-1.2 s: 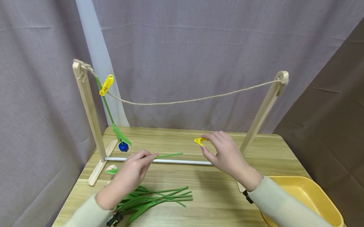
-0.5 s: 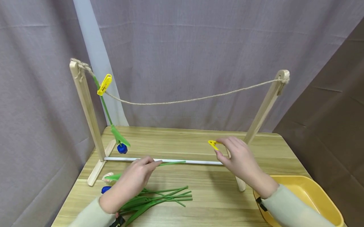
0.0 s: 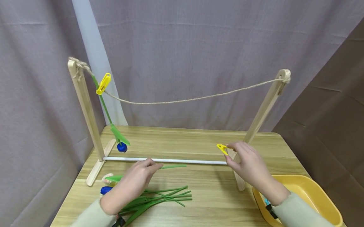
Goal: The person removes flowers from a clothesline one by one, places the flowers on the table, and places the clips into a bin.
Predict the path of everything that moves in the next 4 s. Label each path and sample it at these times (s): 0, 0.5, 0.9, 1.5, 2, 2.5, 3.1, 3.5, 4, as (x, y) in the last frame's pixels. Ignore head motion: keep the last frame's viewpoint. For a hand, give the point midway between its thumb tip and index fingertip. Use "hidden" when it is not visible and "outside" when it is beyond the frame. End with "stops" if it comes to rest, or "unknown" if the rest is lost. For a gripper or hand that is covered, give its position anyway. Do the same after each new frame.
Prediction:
pale pink tulip: (144, 172) (145, 177) (150, 182) (151, 188) (151, 190) (151, 193) stops
yellow clothespin: (222, 149) (237, 158) (255, 165) (275, 178) (276, 197) (276, 197) (276, 197) (276, 197) hidden
left hand: (165, 167) (168, 173) (175, 179) (177, 189) (179, 188) (178, 184) (162, 162) (122, 126) (117, 110)
right hand: (233, 151) (249, 162) (265, 170) (287, 182) (285, 183) (274, 177) (240, 164) (190, 146) (133, 110)

